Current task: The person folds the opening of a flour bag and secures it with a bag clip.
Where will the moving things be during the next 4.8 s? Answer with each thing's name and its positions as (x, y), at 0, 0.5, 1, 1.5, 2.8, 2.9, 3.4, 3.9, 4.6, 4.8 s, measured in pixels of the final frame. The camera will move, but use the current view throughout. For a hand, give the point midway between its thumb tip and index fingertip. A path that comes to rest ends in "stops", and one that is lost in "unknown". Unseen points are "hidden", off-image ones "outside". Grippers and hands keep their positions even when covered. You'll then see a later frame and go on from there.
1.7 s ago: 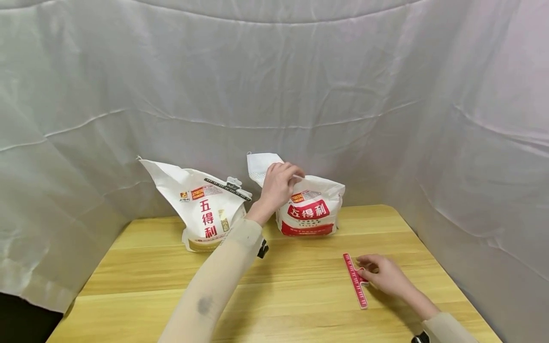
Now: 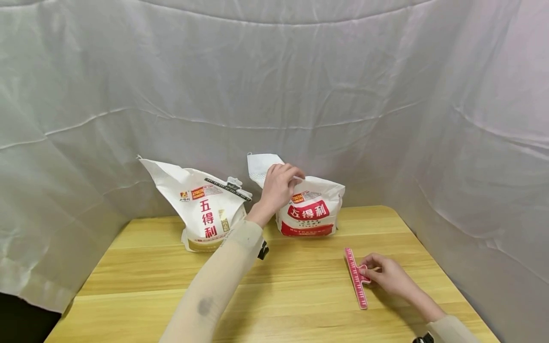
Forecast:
red bag clip: (357, 277) (354, 267) (353, 246) (354, 230) (349, 191) (349, 190) (344, 182) (338, 178) (330, 178) (328, 178)
right hand: (361, 270) (361, 258) (361, 244) (363, 230) (358, 191) (357, 189) (353, 182) (347, 178) (337, 178) (336, 178)

